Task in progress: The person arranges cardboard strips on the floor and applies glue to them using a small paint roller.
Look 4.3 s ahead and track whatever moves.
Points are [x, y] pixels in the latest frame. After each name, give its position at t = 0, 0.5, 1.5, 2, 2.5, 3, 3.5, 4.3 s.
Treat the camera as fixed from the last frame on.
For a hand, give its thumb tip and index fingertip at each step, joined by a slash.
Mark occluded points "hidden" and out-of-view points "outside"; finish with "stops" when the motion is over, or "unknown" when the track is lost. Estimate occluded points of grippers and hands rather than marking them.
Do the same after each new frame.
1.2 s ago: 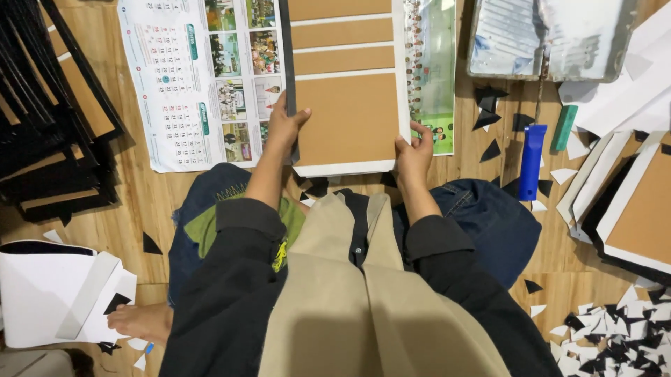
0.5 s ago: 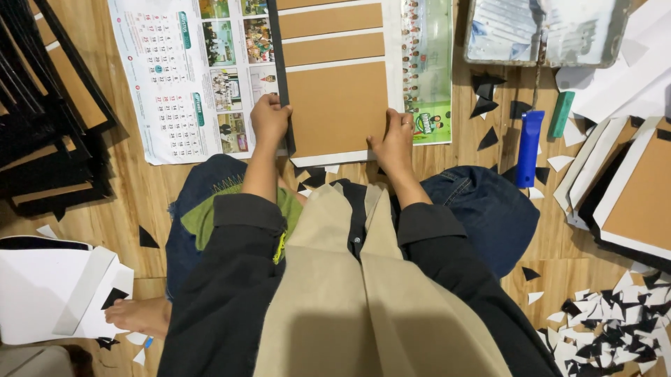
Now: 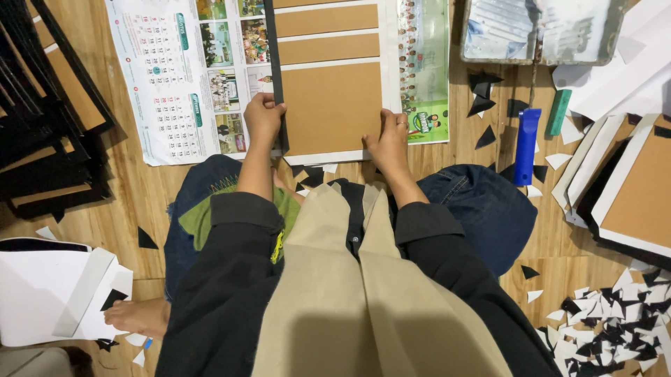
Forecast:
stack of brown cardboard panels with white and black edging: [331, 72] [331, 72] [320, 73] [320, 71] [321, 71] [312, 73] stops
right hand: [365, 139]/[382, 111] [371, 133]/[391, 108] [361, 135]/[376, 107] [366, 131]/[381, 106] [375, 123]/[393, 104] [370, 123]/[386, 106] [365, 124]/[381, 107] [373, 121]/[391, 104]

